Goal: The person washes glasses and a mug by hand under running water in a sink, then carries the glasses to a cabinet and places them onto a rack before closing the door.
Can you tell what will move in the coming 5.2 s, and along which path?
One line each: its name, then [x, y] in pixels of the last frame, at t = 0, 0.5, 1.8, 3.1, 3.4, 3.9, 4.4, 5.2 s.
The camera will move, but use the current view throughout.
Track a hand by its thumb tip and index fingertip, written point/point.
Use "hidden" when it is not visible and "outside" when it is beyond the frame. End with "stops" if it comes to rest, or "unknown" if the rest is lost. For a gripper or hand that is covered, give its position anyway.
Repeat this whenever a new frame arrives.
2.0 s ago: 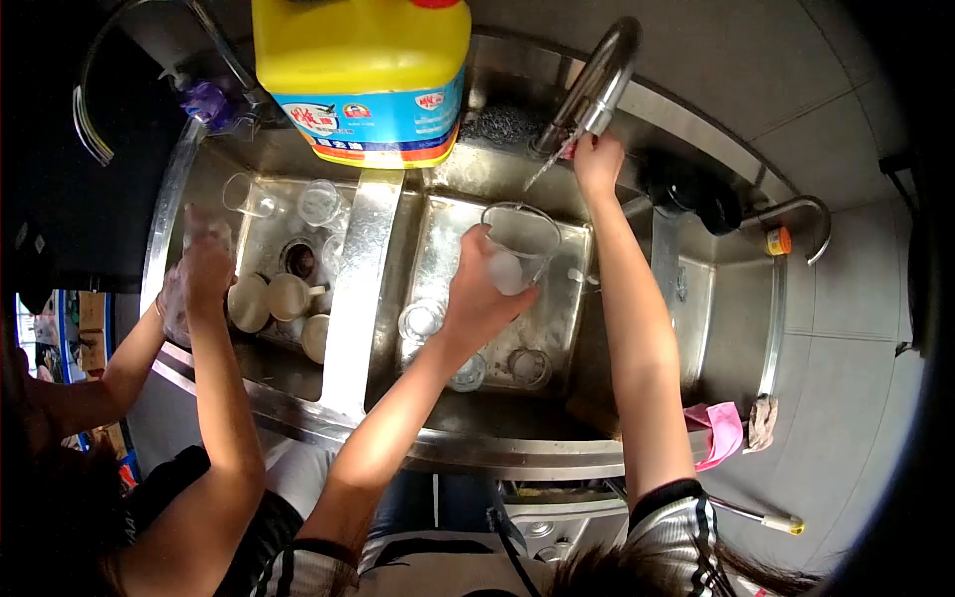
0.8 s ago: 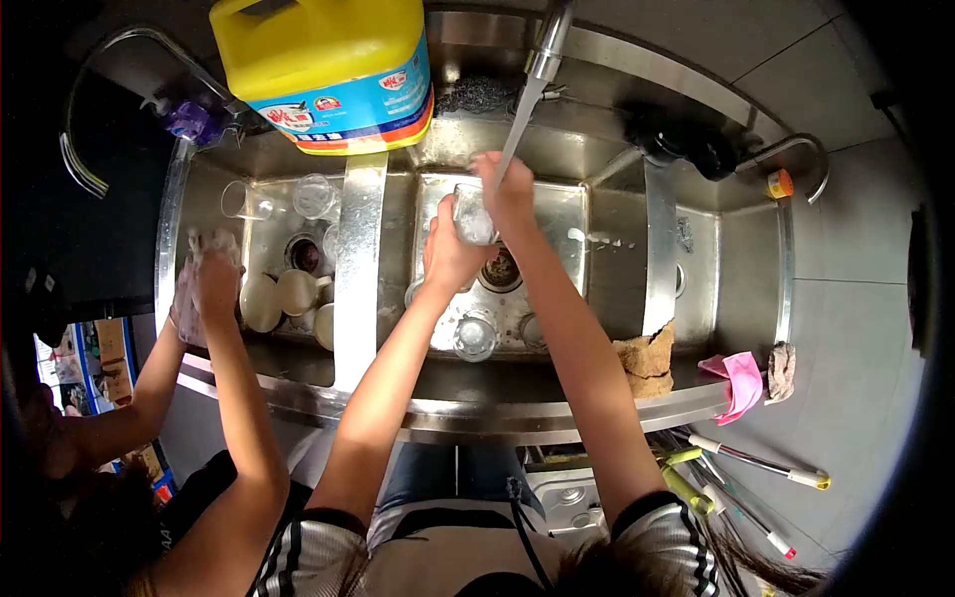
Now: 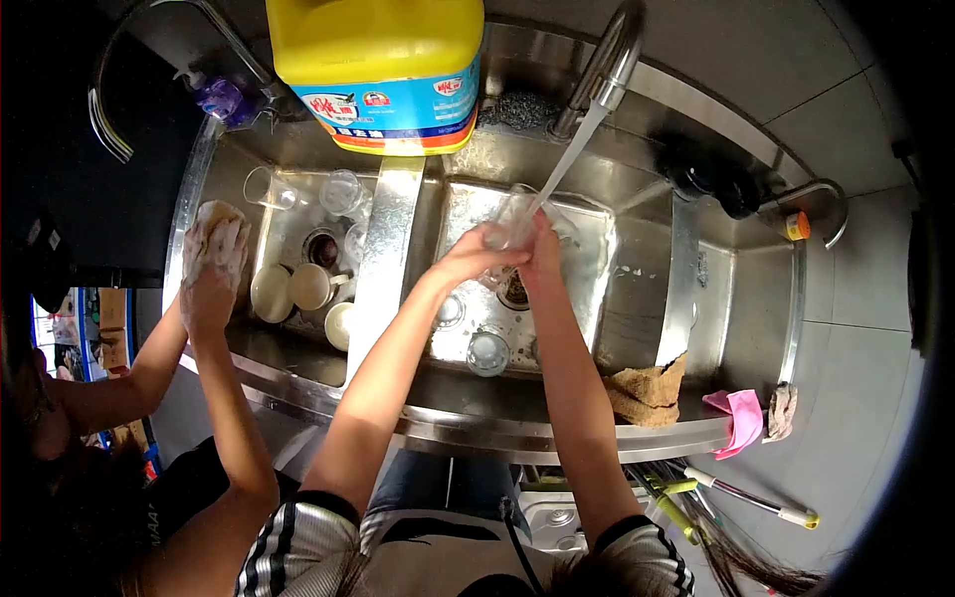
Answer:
clear drinking glass: [515, 219] [521, 206] [491, 226] [512, 212] [533, 204] [517, 222] [502, 222] [526, 224]
left hand: [524, 252]/[507, 229] [516, 250]/[495, 188] [477, 275]/[471, 262] [567, 237]/[543, 226] [566, 231]/[554, 218] [469, 218]/[501, 213] [498, 197]/[477, 185] [540, 214]/[522, 191]
right hand: [534, 204]/[528, 202] [539, 184]/[522, 180] [470, 249]/[504, 215] [551, 229]/[534, 210] [561, 216]/[550, 210] [481, 239]/[525, 204] [548, 220]/[534, 219] [560, 227]/[532, 219]

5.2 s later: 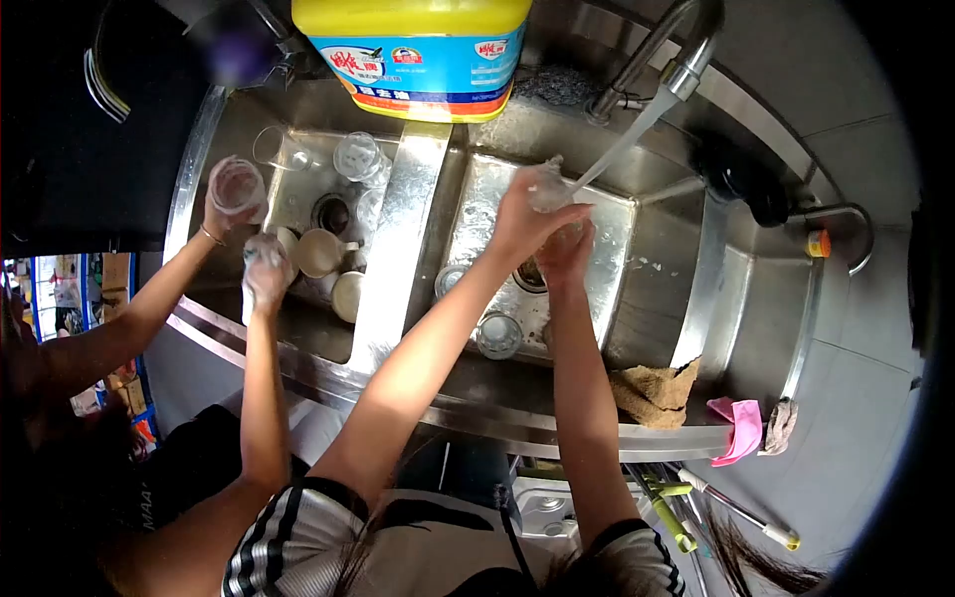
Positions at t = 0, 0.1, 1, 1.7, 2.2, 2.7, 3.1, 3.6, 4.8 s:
clear drinking glass: [555, 206] [556, 214] [564, 199] [547, 202] [547, 205] [533, 207] [525, 210] [523, 224] [577, 194]
left hand: [573, 198]/[555, 171] [536, 184]/[514, 170] [520, 218]/[519, 211] [575, 203]/[572, 209] [503, 213]/[480, 217] [495, 179]/[521, 175] [486, 198]/[511, 192] [493, 192]/[522, 193] [536, 187]/[553, 193]
right hand: [590, 213]/[560, 201] [588, 200]/[581, 196] [535, 219]/[582, 182] [519, 230]/[563, 182] [517, 222]/[561, 190] [542, 222]/[548, 201] [498, 214]/[505, 209] [528, 235]/[526, 226] [544, 194]/[585, 181]

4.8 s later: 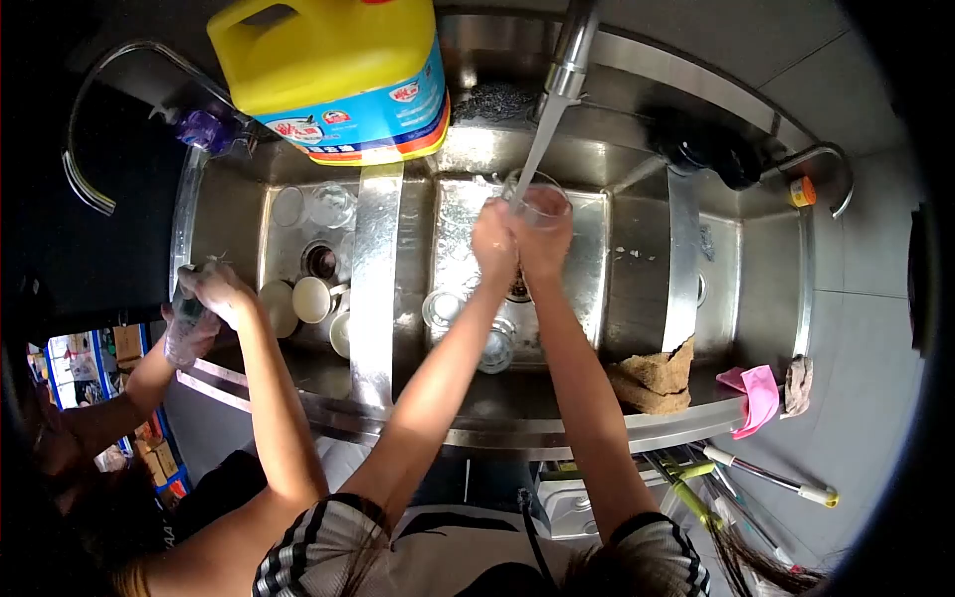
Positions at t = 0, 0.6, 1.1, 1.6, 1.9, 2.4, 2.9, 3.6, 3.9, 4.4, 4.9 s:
clear drinking glass: [536, 201] [491, 217] [506, 219] [499, 230] [517, 261] [544, 280] [561, 271] [592, 211] stops
clear drinking glass: [443, 309] [443, 309] [443, 309] [443, 309] [443, 309] [443, 309] [443, 309] [443, 309] [443, 309] [452, 279] [481, 255]
left hand: [490, 204]/[510, 206] [473, 226]/[499, 221] [479, 235]/[494, 240] [453, 280]/[453, 266] [440, 296]/[444, 284] [443, 313]/[451, 302] [438, 318]/[446, 307] [439, 339]/[446, 328] [437, 352]/[443, 341] [455, 367]/[461, 356] [462, 240]/[474, 252]
right hand: [497, 211]/[537, 189] [458, 241]/[513, 189] [477, 235]/[528, 195] [473, 249]/[518, 213] [493, 253]/[534, 230] [565, 256]/[546, 268] [592, 248]/[567, 256] [571, 208]/[614, 207] [536, 258]/[546, 253] [474, 282]/[482, 280] [507, 260]/[504, 262]

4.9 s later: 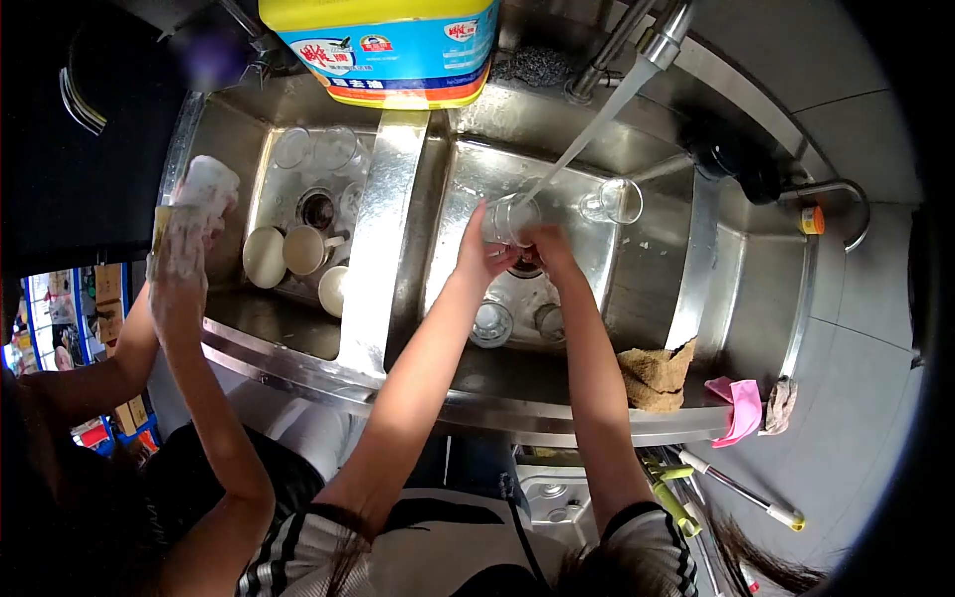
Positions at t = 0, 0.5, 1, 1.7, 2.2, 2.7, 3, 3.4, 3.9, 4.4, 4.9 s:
clear drinking glass: [512, 219] [536, 214] [507, 182] [502, 186] [534, 210] [531, 203] [507, 213] [528, 196] [550, 193] [525, 184] [513, 187]
left hand: [479, 204]/[486, 219] [539, 184]/[521, 179] [527, 181]/[491, 150] [491, 168]/[481, 182] [520, 172]/[514, 195] [522, 183]/[516, 185] [524, 247]/[511, 221] [499, 222]/[494, 176] [556, 221]/[532, 211] [554, 185]/[536, 198] [543, 199]/[533, 192]
right hand: [520, 232]/[516, 234] [561, 211]/[547, 206] [527, 174]/[498, 170] [518, 163]/[518, 166] [541, 182]/[532, 177] [543, 181]/[530, 178] [517, 198]/[515, 181] [502, 219]/[545, 168] [533, 204]/[567, 169] [511, 207]/[552, 174] [516, 199]/[536, 176]

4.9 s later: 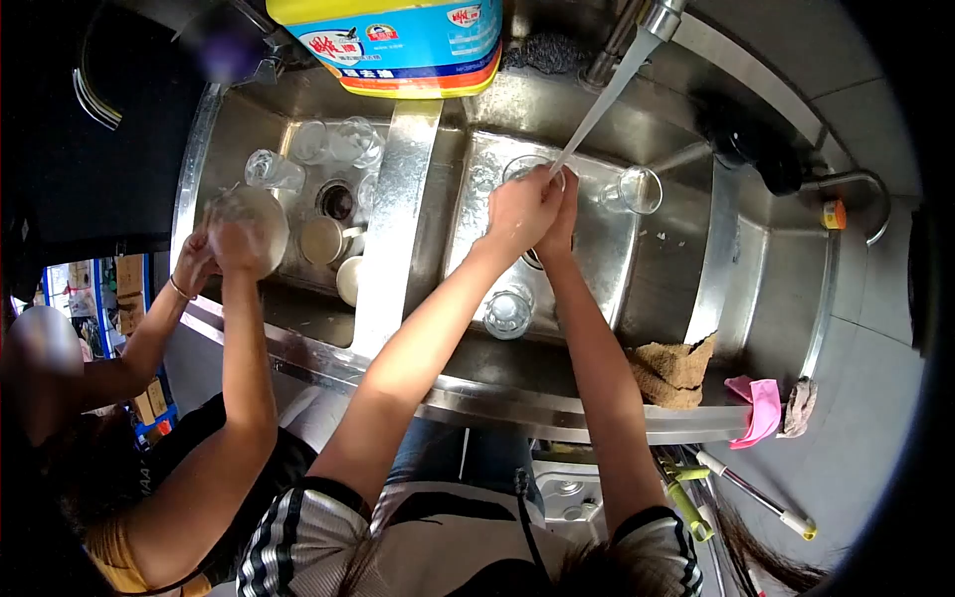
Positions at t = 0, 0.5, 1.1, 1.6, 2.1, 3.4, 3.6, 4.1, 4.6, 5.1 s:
clear drinking glass: [527, 173] [517, 191] [532, 194] [577, 189] [536, 201] [619, 233] stops
clear drinking glass: [507, 310] [507, 310] [507, 310] [507, 310] [507, 310] [507, 310] [503, 308] [526, 222] [533, 189] [557, 172]
left hand: [557, 186]/[548, 179] [493, 173]/[519, 162] [502, 183]/[525, 183] [538, 170]/[551, 176] [489, 213]/[492, 202] [494, 266]/[500, 260] [483, 267]/[494, 259] [475, 269]/[487, 263] [515, 157]/[545, 172] [575, 190]/[549, 146]
right hand: [530, 186]/[552, 164] [517, 198]/[549, 166] [507, 210]/[507, 214] [551, 198]/[609, 181] [548, 192]/[530, 187] [593, 266]/[602, 265] [521, 299]/[527, 284] [542, 230]/[542, 230] [544, 207]/[549, 201] [588, 206]/[581, 201]

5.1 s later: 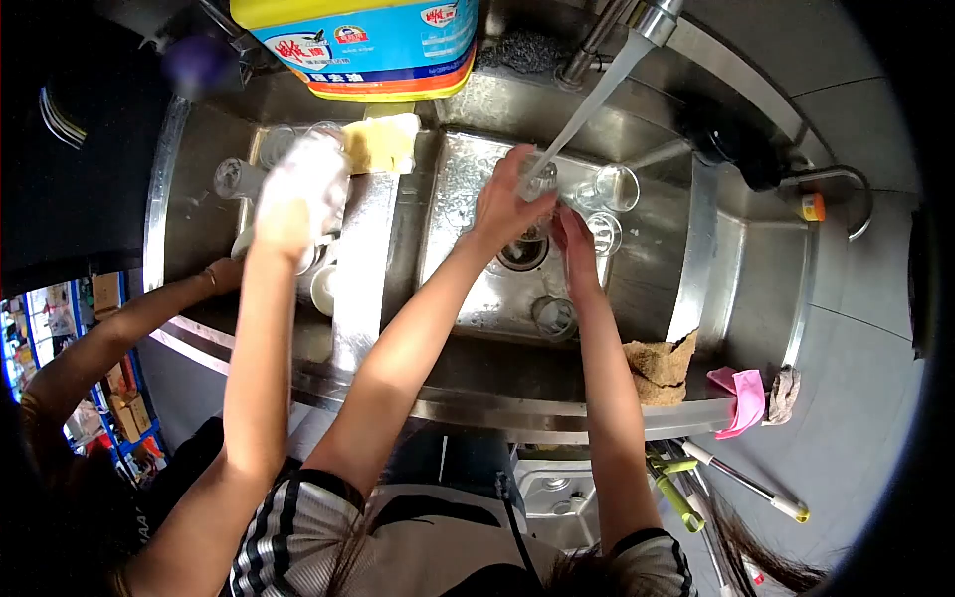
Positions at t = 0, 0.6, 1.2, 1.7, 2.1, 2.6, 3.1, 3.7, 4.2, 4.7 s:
clear drinking glass: [536, 179] [524, 177] [525, 186] [506, 187] [500, 186] [537, 187] [537, 182] [532, 199] [527, 189] [512, 192]
left hand: [552, 193]/[525, 148] [536, 157]/[527, 145] [536, 164]/[538, 159] [474, 178]/[483, 175] [450, 210]/[453, 196] [551, 219]/[522, 150] [509, 144]/[524, 148] [510, 167]/[532, 162] [491, 170]/[511, 172] [477, 168]/[494, 172]
right hand: [565, 208]/[557, 203] [522, 183]/[518, 180] [491, 206]/[532, 172] [481, 198]/[525, 169] [535, 168]/[508, 166] [541, 187]/[505, 180] [560, 181]/[527, 176] [555, 196]/[560, 168] [495, 177]/[499, 178] [478, 196]/[481, 195]

